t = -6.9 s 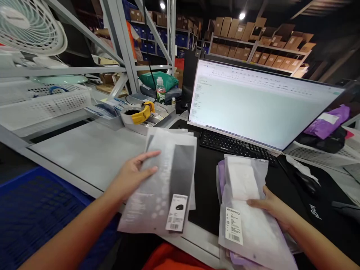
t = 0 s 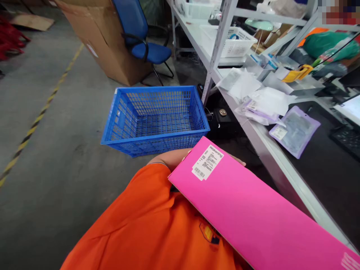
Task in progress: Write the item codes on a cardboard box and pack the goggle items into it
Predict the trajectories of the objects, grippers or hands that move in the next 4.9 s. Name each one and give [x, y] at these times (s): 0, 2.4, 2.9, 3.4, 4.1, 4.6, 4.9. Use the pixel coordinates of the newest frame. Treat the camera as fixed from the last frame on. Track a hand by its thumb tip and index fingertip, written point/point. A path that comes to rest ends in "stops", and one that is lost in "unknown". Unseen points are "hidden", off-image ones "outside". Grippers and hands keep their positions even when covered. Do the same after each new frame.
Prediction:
magenta box: hidden hidden hidden hidden [329, 160] [319, 161] [318, 160]

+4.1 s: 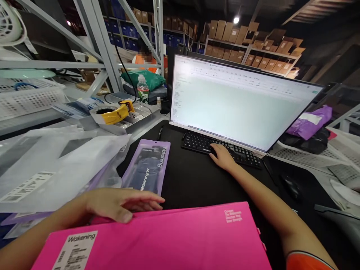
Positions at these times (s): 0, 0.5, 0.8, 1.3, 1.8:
magenta box: [157, 241] [160, 239] [157, 239] [166, 231] [162, 229]
left hand: [129, 226]/[165, 205] [120, 238]/[148, 211] [123, 230]/[151, 210] [124, 229]/[149, 213] [127, 225]/[150, 211]
right hand: [212, 153]/[211, 145] [202, 145]/[199, 139] [198, 143]/[196, 137] [202, 149]/[202, 143] [213, 147]/[214, 142]

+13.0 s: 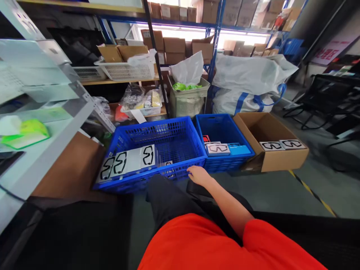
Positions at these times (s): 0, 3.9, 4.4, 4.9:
coral red goggle box: hidden [208, 105] [109, 180] outside
blue crate with white goggle boxes: [152, 152] [167, 140] stops
right hand: [189, 174]/[187, 171] [215, 106]/[212, 107] [139, 177]/[128, 168] outside

